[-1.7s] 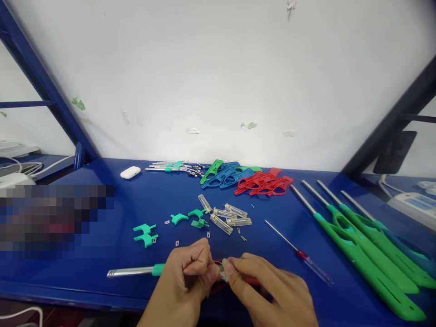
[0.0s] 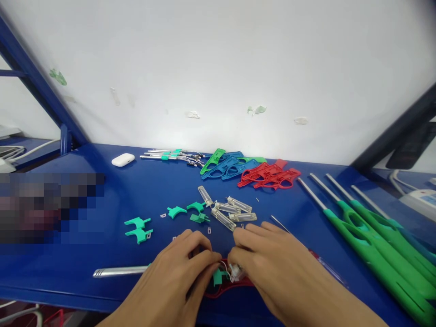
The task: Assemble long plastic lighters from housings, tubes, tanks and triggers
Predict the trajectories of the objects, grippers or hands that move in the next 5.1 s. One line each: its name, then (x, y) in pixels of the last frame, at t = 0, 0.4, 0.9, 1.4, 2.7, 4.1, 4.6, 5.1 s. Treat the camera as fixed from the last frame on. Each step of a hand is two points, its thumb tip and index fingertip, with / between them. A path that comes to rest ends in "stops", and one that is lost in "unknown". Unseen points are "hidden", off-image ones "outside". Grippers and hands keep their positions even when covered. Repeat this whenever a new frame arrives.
clear plastic fuel tank: (238, 271) (241, 270) (246, 263) (248, 262) (242, 253) (238, 254) (238, 254) (245, 254)
left hand: (208, 259)/(224, 270) (209, 259)/(225, 267) (207, 258)/(222, 266) (215, 251)/(227, 252) (217, 250)/(230, 255) (211, 250)/(230, 256) (211, 252)/(231, 255) (217, 263)/(230, 261)
right hand: (244, 257)/(235, 274) (250, 256)/(239, 272) (254, 241)/(237, 259) (247, 245)/(232, 249) (245, 257)/(232, 248) (249, 263)/(231, 247) (246, 262)/(231, 247) (250, 259)/(235, 250)

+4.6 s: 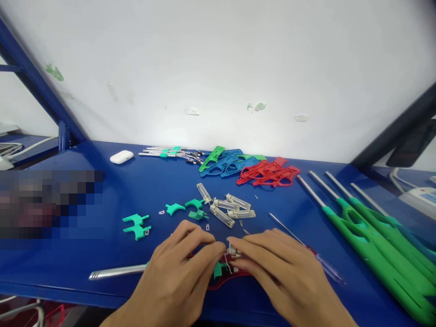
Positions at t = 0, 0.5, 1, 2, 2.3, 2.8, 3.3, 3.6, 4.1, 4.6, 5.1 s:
clear plastic fuel tank: (236, 251) (243, 251) (242, 254) (241, 254) (241, 254) (240, 255) (240, 258) stops
left hand: (208, 248)/(229, 251) (215, 260)/(227, 257) (215, 260)/(227, 260) (216, 256)/(230, 248) (216, 258)/(226, 256) (210, 258)/(228, 257) (209, 258)/(228, 257) (210, 259)/(227, 260) (210, 258)/(226, 261) stops
right hand: (244, 258)/(229, 244) (248, 256)/(233, 247) (247, 255)/(236, 254) (249, 255)/(235, 251) (246, 255)/(235, 251) (248, 255)/(234, 251) (247, 258)/(234, 255) (247, 258)/(234, 254) (255, 254)/(233, 253) (254, 256)/(231, 257) (255, 256)/(231, 256)

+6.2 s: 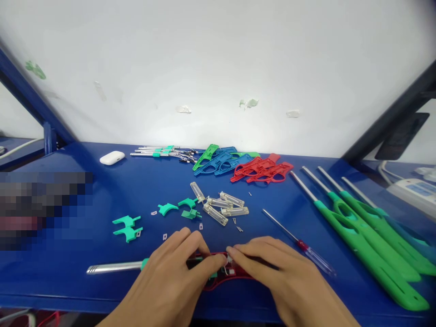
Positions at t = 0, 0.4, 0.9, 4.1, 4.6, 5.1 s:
red lighter body with metal tube and green trigger: (221, 272) (222, 272) (224, 272) (202, 276) stops
red housing cover half: hidden hidden hidden (244, 173) (255, 138) (180, 278)
right hand: (266, 268)/(225, 255) (256, 272)/(222, 255) (255, 255)/(236, 247) (226, 178)/(224, 168) (265, 143)/(252, 144) unknown

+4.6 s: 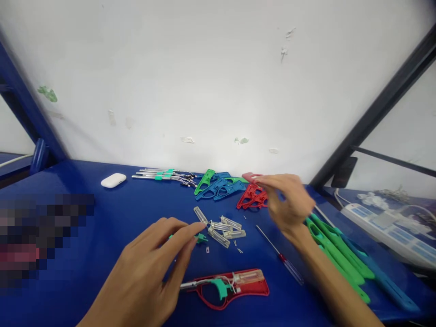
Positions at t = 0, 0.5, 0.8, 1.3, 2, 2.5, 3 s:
red housing cover half: (255, 179) (226, 287) (211, 264) (232, 289) stops
left hand: (193, 240)/(207, 226) (206, 269)/(233, 262) (209, 252)/(219, 263) (204, 281)/(213, 268) (187, 287)/(202, 276) (184, 283)/(206, 273) (171, 295)/(180, 269)

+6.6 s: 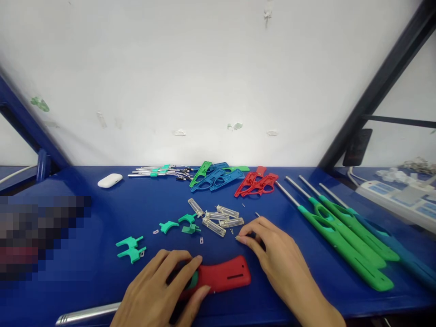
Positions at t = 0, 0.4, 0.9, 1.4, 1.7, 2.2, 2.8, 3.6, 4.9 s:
small metal screw: (238, 238) (243, 244) (247, 253) (251, 262) (248, 263) (244, 264) hidden hidden (246, 267)
right hand: (243, 235)/(240, 242) (243, 232)/(242, 242) (250, 249)/(249, 258) (251, 251)/(245, 250) (250, 254)/(245, 254) (244, 257)/(240, 255) (238, 258)/(235, 260) (235, 255)/(234, 262) (282, 235)/(288, 246)

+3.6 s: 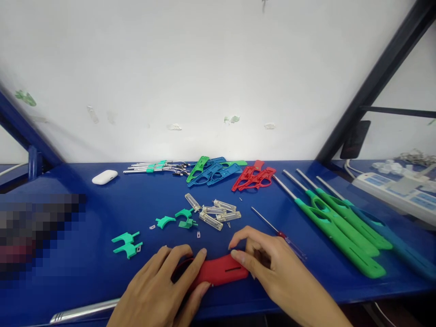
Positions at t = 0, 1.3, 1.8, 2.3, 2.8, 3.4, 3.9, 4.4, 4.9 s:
screwdriver with clear and red handle: (280, 235) (278, 231) (303, 238) (288, 249) (280, 246) (282, 246) (264, 244) (251, 244) (249, 244)
right hand: (231, 248)/(230, 254) (278, 228)/(285, 238) (307, 222)/(302, 230) (287, 237)/(277, 263) (275, 237)/(270, 264) (281, 234)/(272, 262) (251, 246)/(245, 243) (249, 239)/(237, 226) (252, 245)/(233, 231)

